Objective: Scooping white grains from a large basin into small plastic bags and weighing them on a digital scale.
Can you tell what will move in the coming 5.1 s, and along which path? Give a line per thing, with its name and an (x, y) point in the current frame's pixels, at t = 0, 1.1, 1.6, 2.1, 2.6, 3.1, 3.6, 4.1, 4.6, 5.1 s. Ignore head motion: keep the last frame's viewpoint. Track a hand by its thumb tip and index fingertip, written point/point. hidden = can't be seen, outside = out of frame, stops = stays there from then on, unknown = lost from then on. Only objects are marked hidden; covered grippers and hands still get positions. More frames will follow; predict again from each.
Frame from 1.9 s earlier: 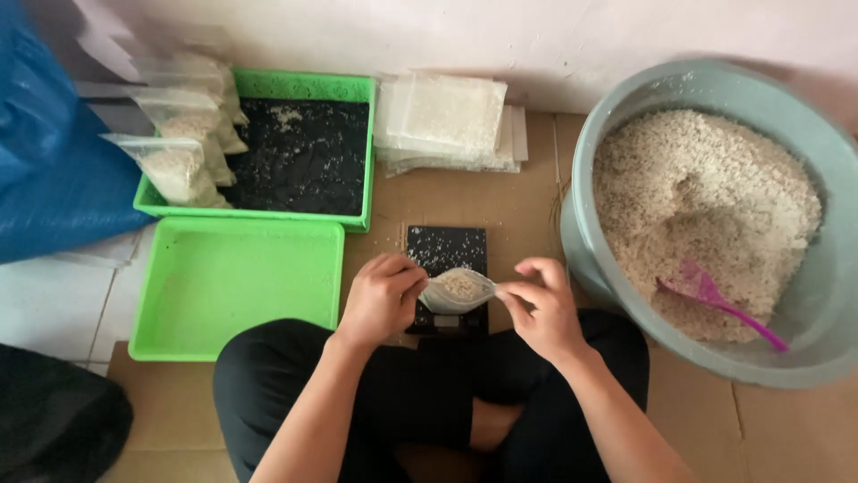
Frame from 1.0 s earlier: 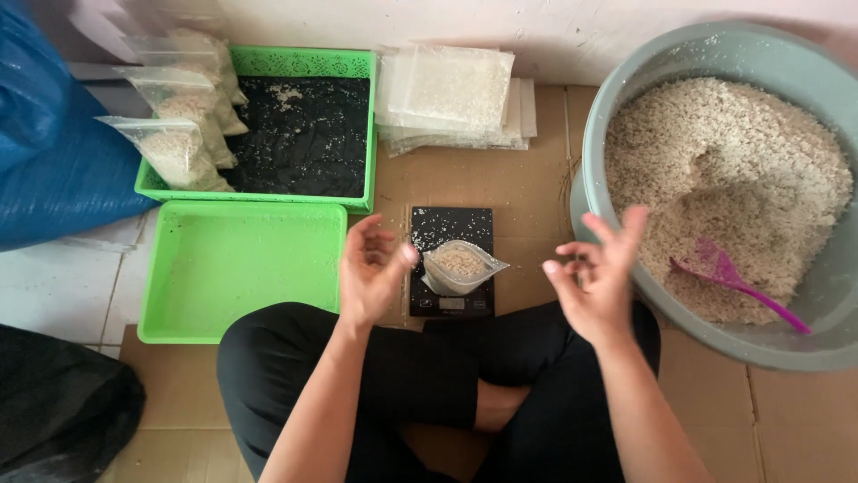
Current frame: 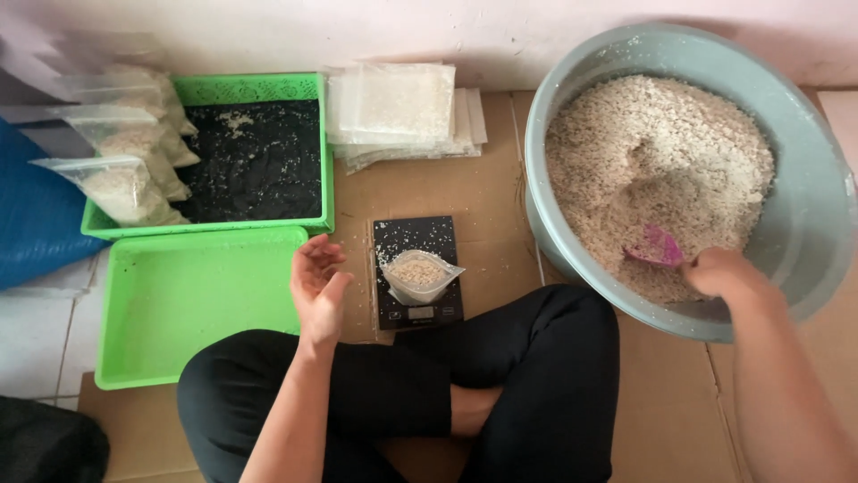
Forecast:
magenta plastic scoop: (666, 252) (653, 246) (676, 228) (478, 258) (448, 266) (455, 263) (462, 250) (634, 201) (660, 257) (660, 257)
left hand: (346, 274)/(327, 240) (367, 291)/(353, 243) (372, 289)/(361, 248) (379, 284)/(376, 266) (377, 283)/(375, 266) (377, 282)/(376, 265) (377, 283)/(375, 264) (380, 283)/(383, 263) (385, 279)/(384, 268) (387, 276)/(387, 268)
right hand: (681, 263)/(702, 295) (656, 259)/(654, 261) (699, 260)/(693, 253) (522, 284)/(513, 269) (484, 284)/(480, 265) (493, 278)/(488, 260) (497, 275)/(495, 262) (647, 242)/(649, 225) (493, 296)/(492, 255) (449, 285)/(446, 276)

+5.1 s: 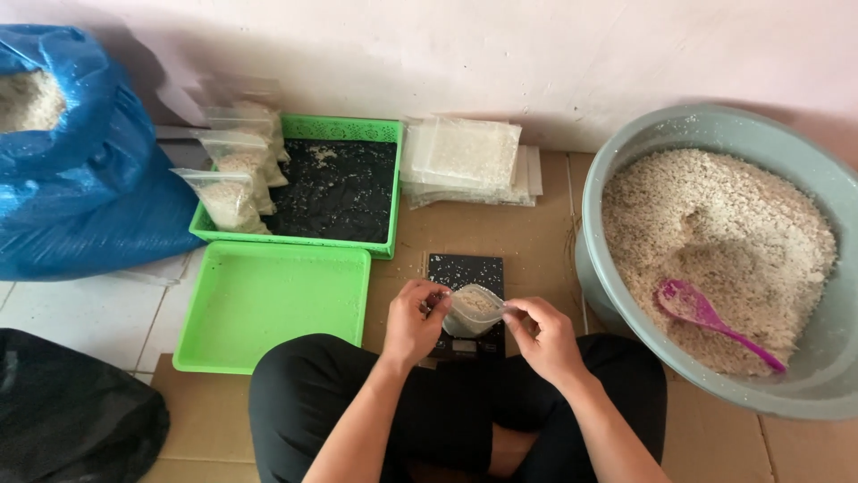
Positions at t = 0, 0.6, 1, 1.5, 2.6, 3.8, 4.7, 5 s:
left hand: (448, 300)/(448, 293) (452, 300)/(447, 294) (452, 298)/(446, 294) (446, 301)/(444, 298) (470, 323)/(449, 270) (456, 305)/(444, 271) (458, 311)/(447, 273) (460, 315)/(450, 275)
right hand: (505, 316)/(503, 307) (510, 311)/(506, 307) (511, 311)/(507, 308) (511, 309)/(508, 311) (487, 332)/(503, 286) (504, 312)/(508, 298) (498, 316)/(497, 288) (493, 316)/(485, 281)

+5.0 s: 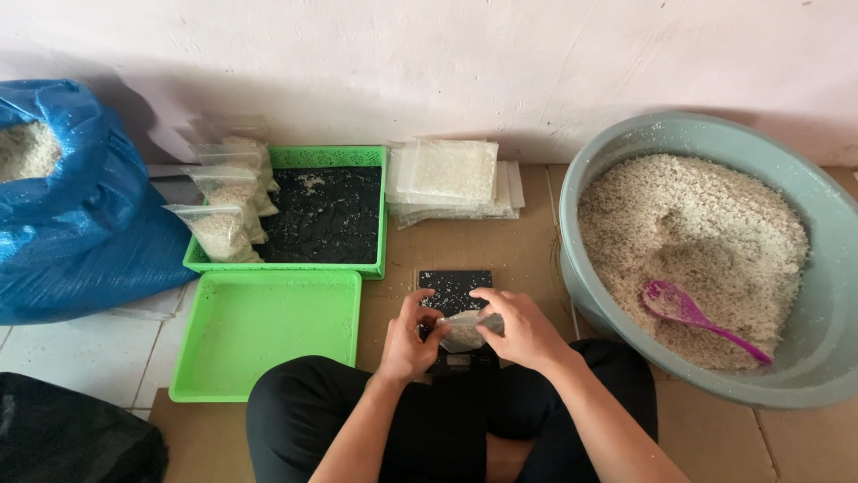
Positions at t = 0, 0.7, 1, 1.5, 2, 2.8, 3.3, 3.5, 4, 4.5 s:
left hand: (447, 330)/(435, 292) (453, 333)/(439, 302) (456, 334)/(444, 303) (458, 336)/(447, 302) (458, 333)/(445, 302) (458, 335)/(444, 314) (441, 336)/(435, 304) (439, 330)/(431, 304) stops
right hand: (480, 328)/(469, 295) (470, 330)/(458, 301) (469, 331)/(455, 305) (486, 330)/(482, 310) (501, 332)/(495, 298) (485, 342)/(477, 300) (483, 333)/(473, 291) (483, 337)/(476, 289) (504, 329)/(505, 294) (497, 334)/(498, 304)

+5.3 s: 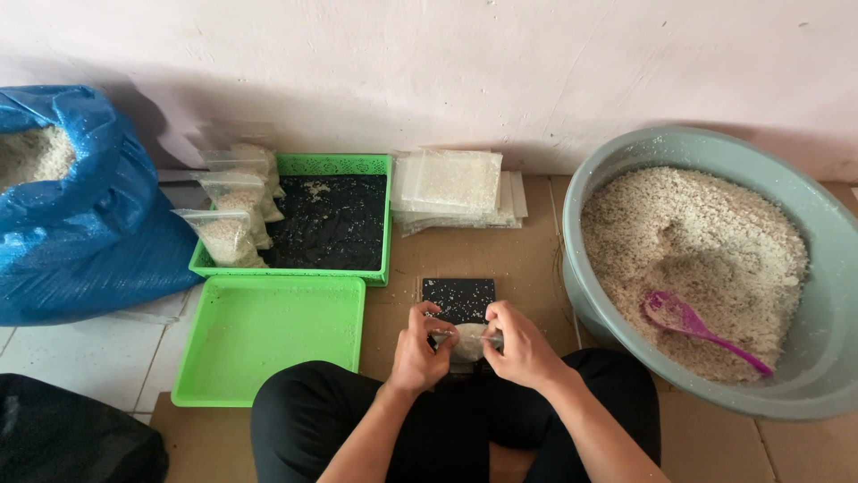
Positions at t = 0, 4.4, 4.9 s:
clear zip bag of white grains: (468, 342) (289, 165) (289, 165)
left hand: (457, 339)/(440, 311) (428, 189)/(402, 181) (406, 175)/(407, 170)

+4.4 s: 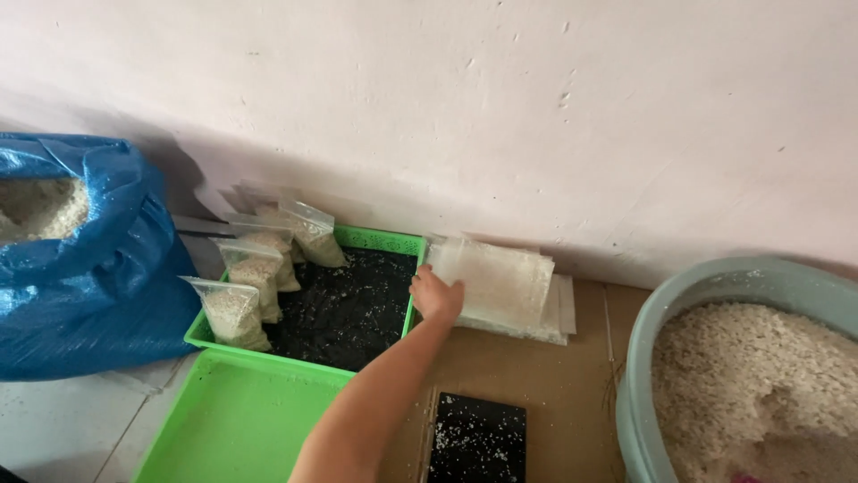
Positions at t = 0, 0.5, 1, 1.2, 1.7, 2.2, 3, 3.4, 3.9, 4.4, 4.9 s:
magenta plastic scoop: (744, 478) (744, 478) (744, 478) (744, 478) (744, 478) (744, 478) (744, 478) (744, 478) (744, 478) (744, 478) outside
small clear zip bag: (483, 279) (475, 283) outside outside outside outside outside outside outside outside outside
left hand: (461, 284)/(432, 270) (433, 286)/(435, 279) outside outside outside outside outside outside outside outside outside

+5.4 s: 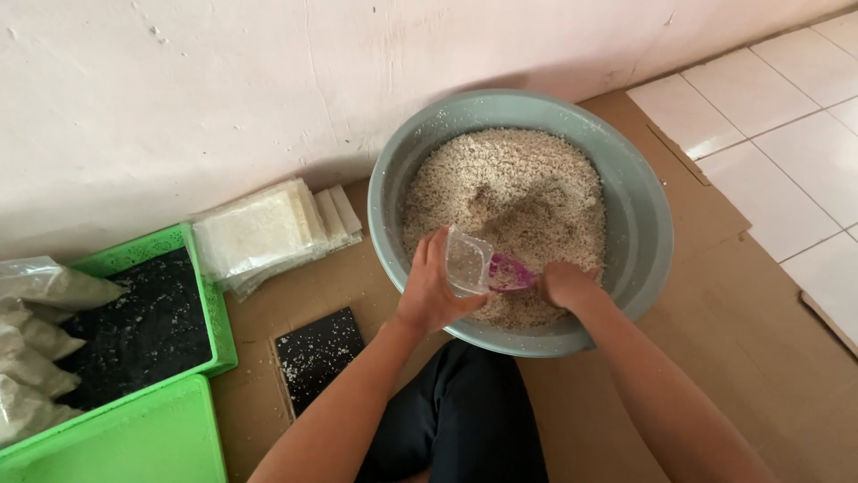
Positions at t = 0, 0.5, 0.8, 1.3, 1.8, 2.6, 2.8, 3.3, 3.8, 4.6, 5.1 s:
magenta plastic scoop: (515, 275) (520, 285) (525, 295) (549, 236) (500, 239) (573, 249) (559, 274) (563, 284) (534, 294) (493, 245) (548, 275)
left hand: (486, 307)/(449, 232) (490, 301)/(445, 236) (492, 301)/(438, 233) (500, 290)/(440, 225) (496, 293)/(421, 223) stops
right hand: (541, 291)/(550, 289) (546, 282)/(548, 286) (541, 292)/(556, 304) (580, 253)/(576, 264) (526, 264)/(533, 261) (597, 270)/(606, 267) (582, 283)/(585, 281) (583, 289)/(590, 296) (555, 298)/(578, 307) (530, 273)/(529, 263) (565, 290)/(578, 297)

